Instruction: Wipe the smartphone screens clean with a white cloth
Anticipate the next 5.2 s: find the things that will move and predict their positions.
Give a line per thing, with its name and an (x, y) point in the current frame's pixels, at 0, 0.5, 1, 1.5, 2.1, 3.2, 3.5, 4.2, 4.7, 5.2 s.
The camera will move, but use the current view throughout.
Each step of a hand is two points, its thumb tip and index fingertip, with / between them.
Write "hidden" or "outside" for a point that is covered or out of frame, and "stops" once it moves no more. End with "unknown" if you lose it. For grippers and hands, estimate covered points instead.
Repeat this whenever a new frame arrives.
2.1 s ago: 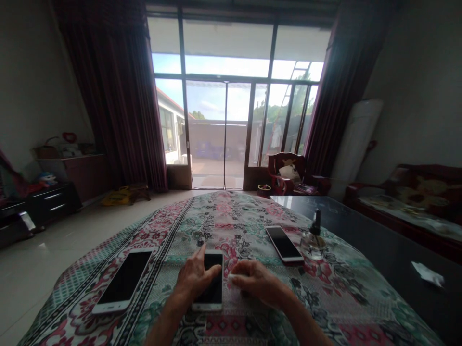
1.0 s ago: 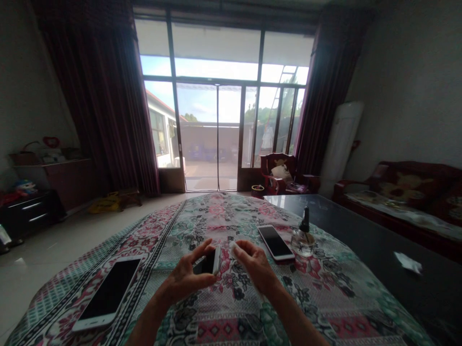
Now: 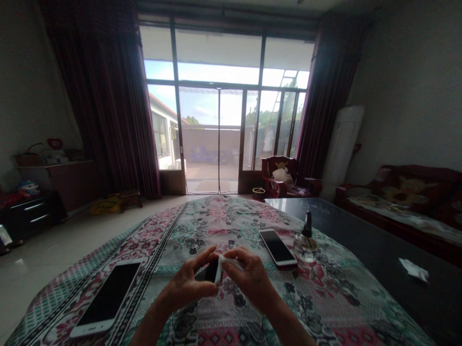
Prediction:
white smartphone: (209, 272) (210, 272) (212, 274) (211, 274) (210, 274) (213, 291) (202, 298) (202, 298) (196, 307) (203, 293)
white cloth: (222, 259) (221, 259) (226, 256) (225, 256) (223, 260) (234, 265) (228, 279) (279, 314) stops
left hand: (214, 289)/(216, 247) (212, 292)/(216, 247) (213, 295)/(218, 250) (211, 295)/(219, 251) (213, 295)/(218, 251) (204, 295)/(216, 259) (181, 272)/(180, 278) (182, 267)/(184, 268) (173, 272)/(177, 266) (177, 267)/(180, 259)
right hand: (224, 261)/(223, 260) (223, 264)/(222, 262) (226, 260)/(226, 259) (227, 260)/(225, 260) (226, 265)/(223, 262) (235, 264)/(232, 266) (228, 275)/(226, 279) (240, 302)/(232, 281) outside/(208, 286) (201, 321)/(208, 286)

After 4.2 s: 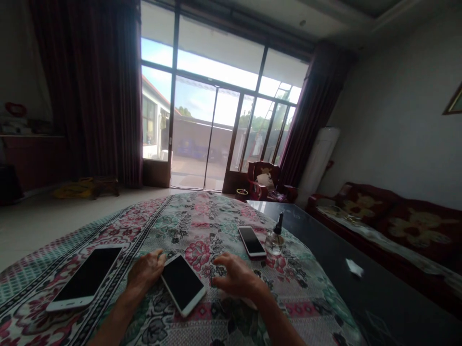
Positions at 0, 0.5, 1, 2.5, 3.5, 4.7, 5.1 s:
white smartphone: (182, 284) (177, 285) (185, 274) (250, 237) stops
white smartphone: (88, 275) (88, 275) (88, 275) (88, 275) (88, 275) (96, 270) (138, 266)
left hand: (164, 253)/(165, 255) (156, 257)/(159, 252) (160, 253)/(163, 246) (243, 246)/(246, 238) (154, 256)/(160, 239) (94, 287)/(84, 266) (128, 287)/(127, 259)
right hand: (215, 282)/(210, 265) (176, 321)/(188, 269) (180, 297)/(188, 269) (248, 246)/(252, 238) (198, 265)/(192, 251) (127, 254)/(125, 242) (169, 241)/(167, 235)

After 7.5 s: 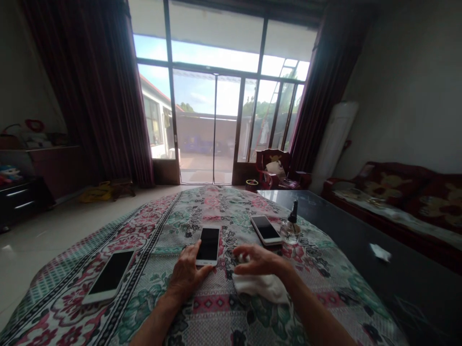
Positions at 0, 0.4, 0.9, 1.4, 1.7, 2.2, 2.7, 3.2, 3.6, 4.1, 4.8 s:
white cloth: (261, 287) (253, 284) (206, 231) (205, 225) (200, 227) (201, 228) (204, 226) (211, 226) (204, 229) (216, 226) (207, 228)
right hand: (238, 272)/(233, 257) (249, 276)/(241, 276) (213, 232)/(210, 228) (214, 225)/(211, 227) (208, 226)/(207, 231) (206, 226)/(205, 226) (212, 224)/(211, 226) (215, 225)/(215, 224) (208, 227)/(207, 229) (218, 225)/(218, 225) (211, 227)/(210, 227)

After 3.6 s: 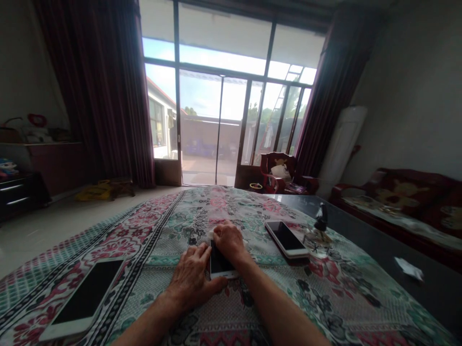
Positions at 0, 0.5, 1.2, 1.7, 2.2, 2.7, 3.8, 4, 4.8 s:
white cloth: (214, 235) (227, 231) (216, 233) (219, 235) (227, 247) (223, 232) (214, 235) (214, 243) (215, 241)
right hand: (216, 232)/(215, 234) (228, 230)/(228, 230) (220, 232)/(217, 232) (221, 233)/(219, 236) (232, 248)/(227, 248) (226, 230)/(223, 231) (216, 232)/(213, 236) (218, 242)/(212, 241) (220, 240)/(214, 240)

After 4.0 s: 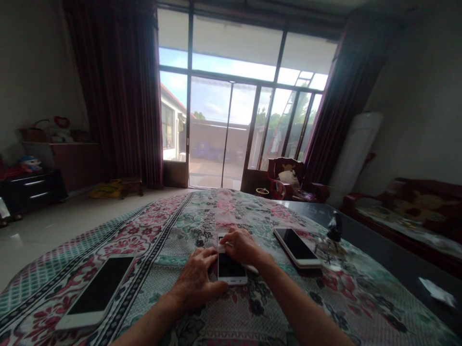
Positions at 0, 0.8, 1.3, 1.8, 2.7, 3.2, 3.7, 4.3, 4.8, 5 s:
white cloth: (222, 246) (222, 244) (235, 250) (218, 246) (232, 253) (225, 253) (227, 258) (223, 269) (239, 247) (225, 261)
left hand: (224, 284)/(227, 259) (224, 281)/(226, 261) (225, 282)/(227, 263) (226, 280)/(227, 264) (226, 280)/(225, 271) (220, 278)/(224, 269) (221, 279)/(224, 255) stops
right hand: (226, 246)/(219, 244) (227, 244)/(221, 243) (242, 250)/(232, 248) (221, 244)/(217, 247) (238, 254)/(230, 252) (228, 252)/(224, 256) (233, 259)/(223, 255) (229, 272)/(216, 270) (243, 247)/(239, 250) (231, 262)/(223, 263)

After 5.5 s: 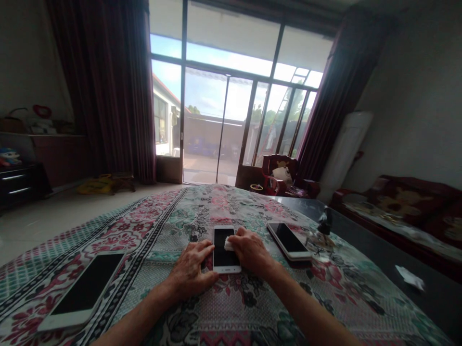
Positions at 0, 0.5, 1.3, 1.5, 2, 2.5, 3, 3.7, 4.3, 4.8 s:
white cloth: (229, 244) (231, 245) (232, 239) (233, 239) (235, 253) (237, 271) (233, 248) (218, 230) (234, 229) (216, 236)
right hand: (233, 243)/(228, 246) (235, 244)/(229, 249) (235, 239)/(229, 239) (235, 239)/(229, 238) (241, 253)/(231, 252) (244, 269)/(233, 268) (239, 247)/(231, 246) (221, 228)/(218, 232) (240, 227)/(235, 231) (221, 232)/(218, 237)

